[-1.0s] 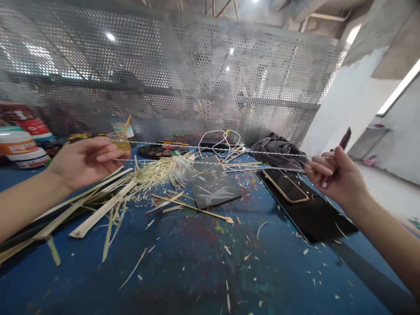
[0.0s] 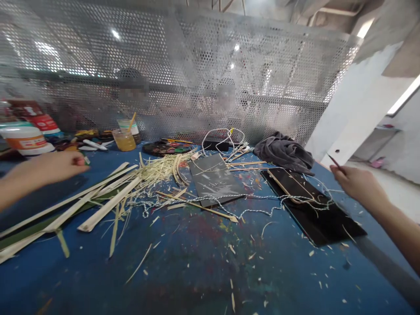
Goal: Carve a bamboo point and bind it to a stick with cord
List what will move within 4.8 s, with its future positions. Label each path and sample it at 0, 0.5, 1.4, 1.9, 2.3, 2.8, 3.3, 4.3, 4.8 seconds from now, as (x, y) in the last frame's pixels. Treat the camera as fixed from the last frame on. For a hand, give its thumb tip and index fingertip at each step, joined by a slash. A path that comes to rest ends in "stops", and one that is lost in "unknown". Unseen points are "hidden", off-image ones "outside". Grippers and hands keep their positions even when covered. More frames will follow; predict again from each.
pink craft knife: (337, 165) (230, 205) (216, 198) (217, 199) (212, 201) (223, 188) (284, 154) (270, 185) (266, 197)
long green-and-white twisted cord: (249, 207) (266, 199) (264, 201) (263, 202) (266, 206) (271, 204) (257, 186) (281, 206) (257, 201)
right hand: (330, 171)/(333, 180) (229, 210)/(233, 208) (203, 211)/(213, 202) (211, 209)/(213, 208) (203, 220)/(210, 210) (215, 196)/(217, 199) (267, 165)/(270, 167) (269, 200)/(271, 198) (266, 204)/(271, 208)

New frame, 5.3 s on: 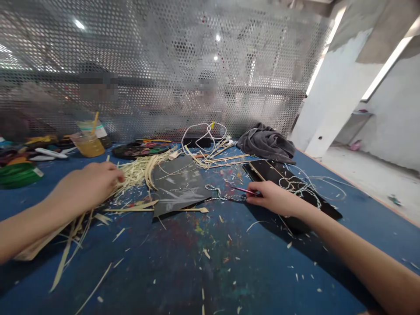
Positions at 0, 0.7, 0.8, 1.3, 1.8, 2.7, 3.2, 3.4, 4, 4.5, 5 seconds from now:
pink craft knife: (247, 192) (260, 169) (257, 170) (277, 173) (264, 174) (275, 171) (276, 171) (271, 177) (266, 196) (293, 197) (280, 175)
long green-and-white twisted cord: (233, 196) (269, 201) (270, 202) (267, 198) (255, 203) (258, 205) (257, 199) (248, 200) (263, 194) (251, 208) (251, 208)
short piece of green-and-white cord: hidden hidden hidden hidden hidden hidden hidden hidden hidden (204, 195) (217, 175)
left hand: (129, 179)/(124, 190) (247, 202)/(251, 197) (254, 206)/(256, 199) (238, 192)/(237, 198) (228, 206)/(222, 213) (243, 203)/(235, 213) (256, 181)/(253, 191) (255, 181)/(254, 193) (249, 194)/(237, 208) (215, 183)/(195, 192) (219, 164)/(220, 179)
right hand: (247, 199)/(251, 202) (257, 171)/(256, 177) (257, 174)/(256, 178) (272, 165)/(269, 149) (256, 169)/(252, 182) (271, 160)/(267, 176) (257, 172)/(260, 181) (250, 181)/(254, 192) (251, 189)/(254, 203) (275, 187)/(285, 209) (265, 176)/(285, 181)

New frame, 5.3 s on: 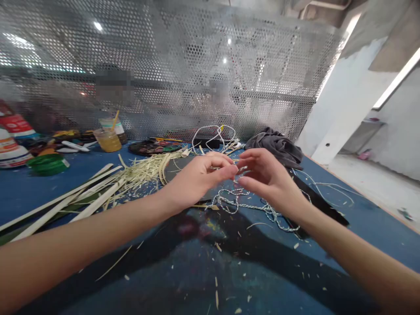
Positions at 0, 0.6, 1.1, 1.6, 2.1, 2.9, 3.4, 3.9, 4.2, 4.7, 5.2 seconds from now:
pink craft knife: (288, 182) (286, 190) stops
short piece of green-and-white cord: (235, 178) (266, 163) (268, 242) (247, 228) (250, 233) hidden hidden hidden hidden hidden hidden
thin bamboo stick with pointed tip: (202, 207) (202, 207) (208, 209) (206, 203) (187, 176) hidden hidden hidden hidden hidden hidden
left hand: (240, 166)/(234, 180) (229, 200)/(220, 209) (200, 213)/(202, 214) (202, 202)/(201, 207) (191, 173)/(193, 180) unknown
right hand: (241, 176)/(241, 162) (331, 104)/(328, 114) (239, 182)/(233, 191) (227, 195)/(223, 202) (236, 180)/(229, 183) unknown

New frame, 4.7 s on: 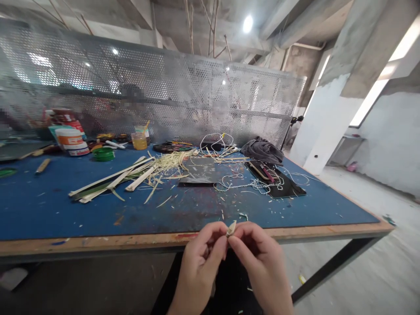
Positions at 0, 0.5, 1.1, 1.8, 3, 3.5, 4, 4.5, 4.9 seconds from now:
short piece of green-and-white cord: (229, 233) (230, 237) (232, 229) (233, 235) (235, 233) (228, 235) (230, 239) (236, 242) (235, 243)
thin bamboo stick with pointed tip: (231, 230) (230, 235) (234, 228) (235, 232) (234, 233) (230, 233) (232, 233) (236, 239) (237, 240)
left hand: (227, 236)/(232, 236) (230, 236)/(229, 241) (232, 235)/(237, 237) (234, 233)/(238, 248) (231, 233)/(235, 233) (226, 230)/(228, 237) (228, 228)/(229, 239) (234, 231)/(233, 242) (238, 233)/(230, 248)
right hand: (229, 238)/(232, 246) (229, 239)/(229, 233) (233, 235)/(230, 237) (233, 238)/(232, 236) (235, 235)/(229, 241) (230, 240)/(225, 243) (235, 242)/(229, 249) (238, 245)/(235, 254) (234, 247)/(232, 236)

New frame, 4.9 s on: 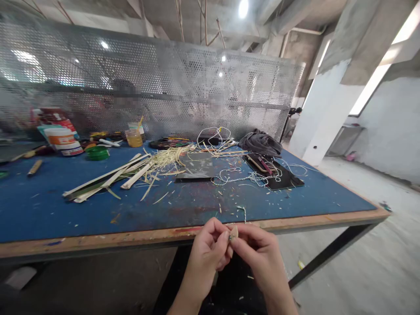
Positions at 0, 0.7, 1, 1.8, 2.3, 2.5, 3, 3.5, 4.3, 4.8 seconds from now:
short piece of green-and-white cord: (231, 237) (238, 233) (238, 232) (239, 238) (238, 232) (238, 231) (227, 222) (223, 227) (227, 231) (229, 235)
thin bamboo stick with pointed tip: (233, 234) (240, 227) (239, 225) (238, 236) (238, 233) (238, 233) (227, 222) (221, 232) (227, 231) (227, 238)
left hand: (232, 227)/(225, 242) (242, 236)/(235, 241) (233, 236)/(237, 236) (243, 241)/(243, 242) (233, 237)/(238, 255) (233, 236)/(238, 260) (219, 232)/(226, 246) (220, 240)/(221, 245) (220, 240)/(225, 249) (229, 249)/(229, 265)
right hand: (230, 240)/(227, 230) (238, 232)/(233, 231) (237, 230)/(234, 227) (237, 233)/(235, 234) (239, 234)/(237, 236) (238, 233)/(234, 235) (222, 223)/(219, 223) (225, 228)/(219, 236) (233, 227)/(228, 239) (232, 234)/(225, 241)

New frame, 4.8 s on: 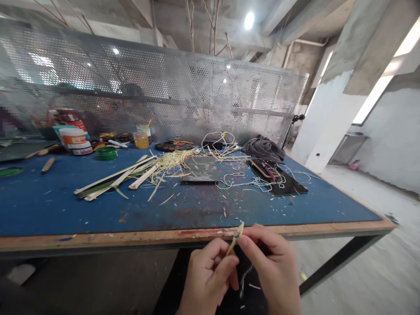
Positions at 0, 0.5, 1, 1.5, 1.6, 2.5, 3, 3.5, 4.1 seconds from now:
short piece of green-and-white cord: (236, 237) (235, 235) (228, 230) (232, 231) (231, 232) (233, 240) (234, 244) (236, 248) (227, 238)
thin bamboo stick with pointed tip: (234, 240) (233, 237) (220, 235) (222, 236) (224, 235) (232, 241) (233, 245) (235, 247) (228, 235)
left hand: (236, 250)/(235, 267) (226, 245)/(234, 263) (215, 241)/(218, 275) (222, 242)/(221, 262) (222, 240)/(225, 263) (226, 248)/(234, 272) (228, 249)/(232, 265) (239, 254)/(242, 262) (221, 240)/(227, 241)
right hand: (239, 235)/(233, 242) (240, 233)/(235, 245) (240, 227)/(238, 233) (242, 228)/(239, 236) (242, 228)/(239, 236) (236, 231)/(234, 243) (236, 231)/(235, 243) (237, 232)/(235, 244) (233, 236)/(228, 247)

